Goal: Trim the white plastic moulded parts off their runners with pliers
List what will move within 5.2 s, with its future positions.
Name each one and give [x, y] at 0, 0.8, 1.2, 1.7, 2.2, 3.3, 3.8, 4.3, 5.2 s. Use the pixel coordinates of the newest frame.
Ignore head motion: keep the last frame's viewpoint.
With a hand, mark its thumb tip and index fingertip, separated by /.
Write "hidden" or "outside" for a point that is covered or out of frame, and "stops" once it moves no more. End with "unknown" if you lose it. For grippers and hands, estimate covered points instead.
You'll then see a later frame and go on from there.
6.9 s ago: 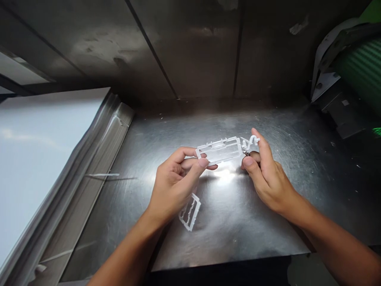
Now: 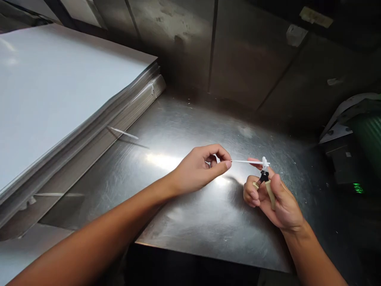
small cutting pliers: [264, 180] [251, 182] [248, 181] [248, 179] [249, 179] [252, 177] stops
white plastic runner with stem: [258, 163] [247, 158] [252, 170] stops
left hand: [233, 163]/[229, 166] [230, 159]/[225, 166] [232, 163]/[228, 174] [234, 168]/[228, 184] [236, 172]/[230, 186] [236, 172]/[229, 184] [237, 176]/[235, 177] [235, 173]/[230, 179] [235, 174]/[233, 180]
right hand: [272, 171]/[248, 162] [258, 181]/[235, 170] [250, 182]/[236, 171] [249, 182]/[237, 170] [246, 183]/[237, 177] [249, 179]/[243, 184] [248, 182]/[243, 177] [248, 181]/[241, 176] [248, 179]/[243, 173]

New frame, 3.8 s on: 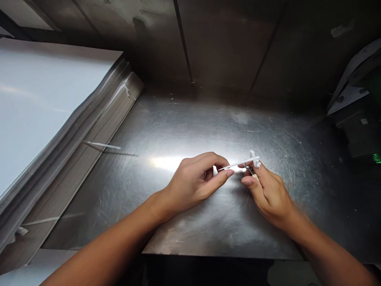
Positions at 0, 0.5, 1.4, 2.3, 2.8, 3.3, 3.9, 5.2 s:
white plastic runner with stem: [248, 160] [245, 158] [247, 159] [246, 158] [246, 159] [246, 159] [244, 154] [245, 158]
left hand: [231, 171]/[229, 172] [229, 168]/[223, 176] [228, 169]/[226, 177] [226, 168]/[223, 176] [228, 169]/[223, 177] [226, 168]/[222, 177] [225, 165]/[224, 171] [225, 167]/[226, 173]
right hand: [244, 175]/[241, 169] [244, 175]/[237, 169] [244, 173]/[240, 164] [245, 170]/[240, 164] [244, 171]/[240, 162] [242, 174]/[242, 169] [244, 173]/[243, 160] [242, 174]/[241, 163]

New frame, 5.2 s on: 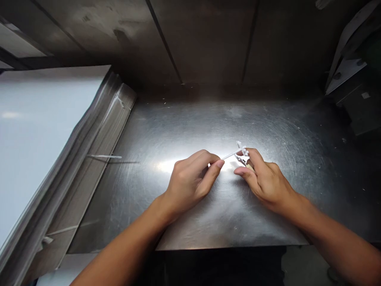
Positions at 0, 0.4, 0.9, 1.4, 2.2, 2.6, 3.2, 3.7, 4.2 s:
left hand: [219, 162]/[220, 168] [216, 160]/[215, 174] [218, 163]/[214, 180] [220, 164]/[215, 179] [217, 157]/[213, 180] [219, 160]/[217, 178] [213, 153]/[215, 173] [216, 160]/[215, 179] [218, 160]/[213, 180]
right hand: [235, 167]/[237, 157] [239, 164]/[237, 152] [238, 165]/[236, 152] [235, 169]/[235, 156] [238, 164]/[237, 149] [238, 164]/[237, 152] [238, 164]/[236, 150] [239, 163]/[237, 149] [237, 165]/[237, 155]

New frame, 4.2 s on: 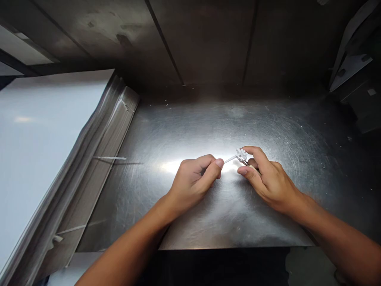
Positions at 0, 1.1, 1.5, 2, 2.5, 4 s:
left hand: [220, 160]/[216, 180] [217, 151]/[211, 179] [220, 154]/[212, 181] [220, 152]/[217, 174] [219, 155]/[223, 165] [220, 153]/[219, 176]

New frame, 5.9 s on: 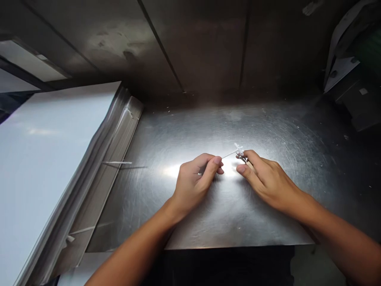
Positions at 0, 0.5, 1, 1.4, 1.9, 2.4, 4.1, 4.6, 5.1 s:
small cutting pliers: [243, 158] [249, 157] [244, 160] [234, 163] [240, 157] [262, 155] hidden hidden hidden
white plastic runner with stem: [236, 151] [241, 148] [238, 151] [230, 162] [223, 148] [232, 161] hidden hidden hidden
left hand: [219, 158]/[222, 169] [207, 148]/[222, 160] [214, 155]/[227, 167] [227, 171]/[224, 187] [216, 158]/[219, 170] [227, 170]/[233, 162] unknown
right hand: [237, 164]/[241, 167] [239, 159]/[236, 165] [235, 163]/[238, 168] [229, 167]/[234, 165] [241, 162]/[238, 158] [236, 163]/[232, 150] unknown

